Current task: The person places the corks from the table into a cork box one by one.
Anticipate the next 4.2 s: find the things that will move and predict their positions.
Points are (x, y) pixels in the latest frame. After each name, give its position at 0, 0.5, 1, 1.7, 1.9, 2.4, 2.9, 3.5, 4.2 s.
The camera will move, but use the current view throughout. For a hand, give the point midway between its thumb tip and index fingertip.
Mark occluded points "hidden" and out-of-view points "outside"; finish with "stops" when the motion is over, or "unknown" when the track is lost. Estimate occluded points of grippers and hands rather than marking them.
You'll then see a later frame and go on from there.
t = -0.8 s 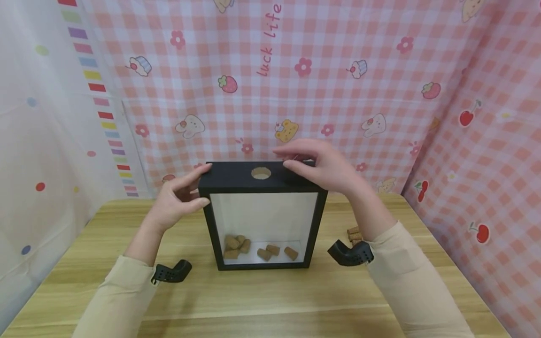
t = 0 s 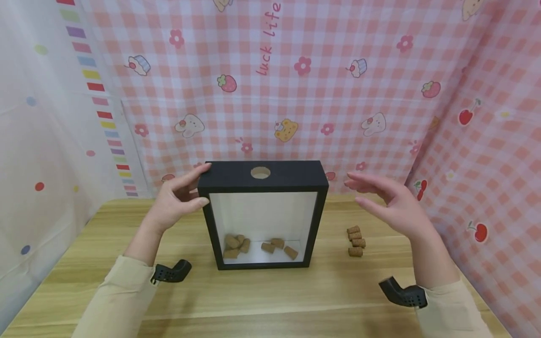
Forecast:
brown cork: (356, 252) (356, 252) (356, 252) (356, 252) (356, 252) (355, 252) (357, 256) (360, 240) (356, 196)
right hand: (348, 187) (358, 214) (358, 232) (354, 245) (353, 246) (351, 249) (352, 251) (355, 238) (354, 195)

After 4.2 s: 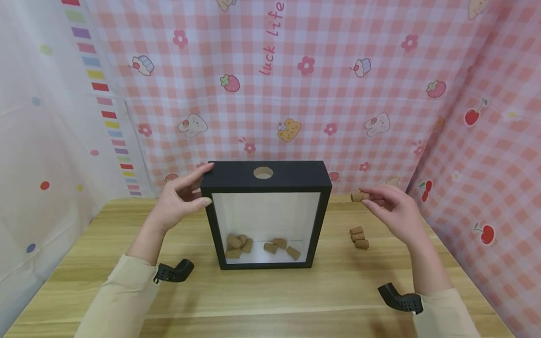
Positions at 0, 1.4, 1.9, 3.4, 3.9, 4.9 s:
brown cork: (359, 196) (271, 163) (264, 168) hidden hidden hidden
right hand: (358, 196) (271, 160) (263, 164) (360, 196) (364, 216) (359, 236)

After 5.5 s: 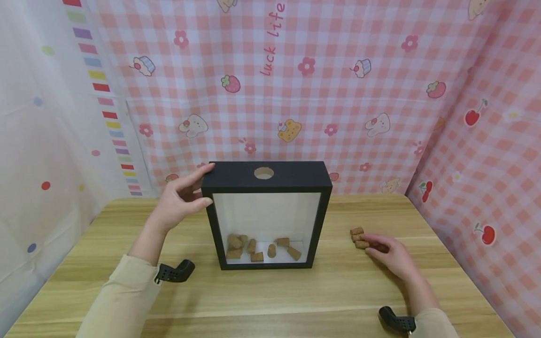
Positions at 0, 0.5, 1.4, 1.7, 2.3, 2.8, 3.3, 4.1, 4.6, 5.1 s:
brown cork: (362, 244) (363, 246) (367, 231) (365, 212) (349, 171) (313, 163) (281, 165) (263, 227) hidden hidden
right hand: (358, 239) (359, 241) (363, 228) (364, 211) (350, 172) (316, 163) (284, 164) (268, 164) (305, 165) (345, 182)

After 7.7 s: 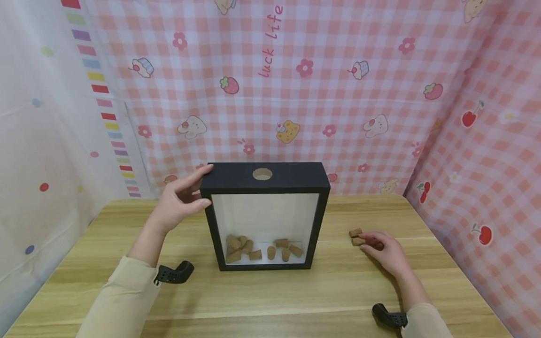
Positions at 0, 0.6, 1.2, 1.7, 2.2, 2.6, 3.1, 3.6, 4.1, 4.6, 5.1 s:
brown cork: (358, 241) (361, 246) (364, 244) (365, 226) (357, 199) (346, 167) (306, 161) (269, 167) (261, 212) hidden hidden
right hand: (355, 237) (356, 241) (359, 240) (361, 224) (356, 198) (346, 169) (307, 161) (270, 165) (264, 163) (289, 162) (334, 176)

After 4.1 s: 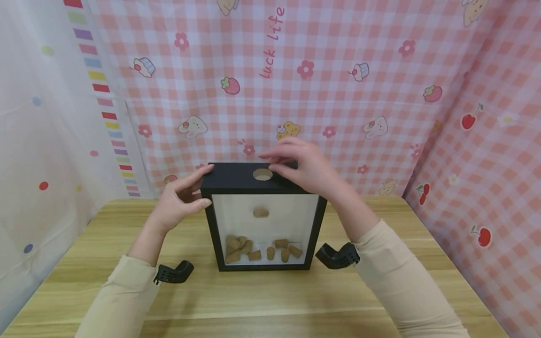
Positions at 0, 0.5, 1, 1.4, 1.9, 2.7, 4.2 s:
right hand: (265, 164) (290, 163) (334, 176) (345, 188) (348, 201) (348, 218) (349, 232)

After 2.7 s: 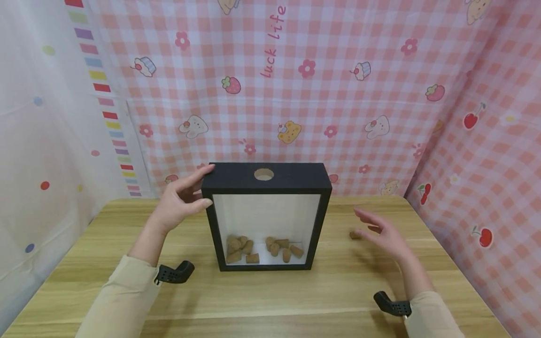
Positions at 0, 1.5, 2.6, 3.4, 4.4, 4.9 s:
brown cork: (355, 234) (357, 236) (357, 211) (348, 165) (275, 167) (265, 168)
right hand: (350, 217) (350, 232) (349, 209) (341, 168) (273, 169) (263, 167)

